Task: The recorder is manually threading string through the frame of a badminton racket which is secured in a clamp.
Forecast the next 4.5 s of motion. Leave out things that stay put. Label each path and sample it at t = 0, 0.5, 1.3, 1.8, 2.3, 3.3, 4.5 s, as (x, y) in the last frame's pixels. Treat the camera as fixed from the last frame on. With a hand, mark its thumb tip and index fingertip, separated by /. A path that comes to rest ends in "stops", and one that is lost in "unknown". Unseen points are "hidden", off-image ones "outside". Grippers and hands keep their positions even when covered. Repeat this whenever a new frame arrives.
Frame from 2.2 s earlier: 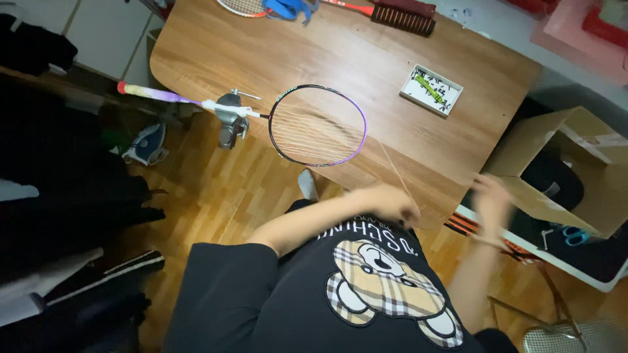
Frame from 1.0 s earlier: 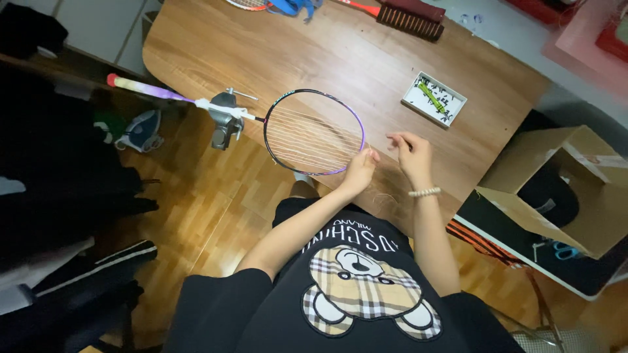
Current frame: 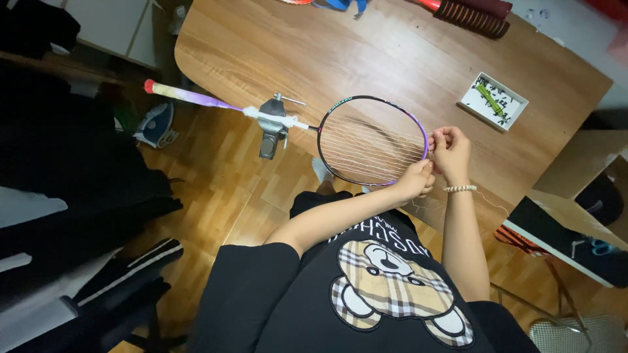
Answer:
thin pale badminton string: (433, 160) (433, 160) (440, 142) (404, 122) (355, 114) (351, 120) (353, 119)
left hand: (433, 164)/(438, 171) (431, 173)/(432, 180) (433, 141)/(426, 139) (399, 122)/(396, 118) (354, 115)/(349, 111) (329, 116)/(345, 112) (347, 116)/(350, 114)
right hand: (436, 132)/(434, 133) (432, 132)/(431, 131) (443, 139)/(441, 136) (409, 127)/(413, 128) (362, 120)/(363, 116) (357, 124)/(361, 125) (353, 124)/(362, 123)

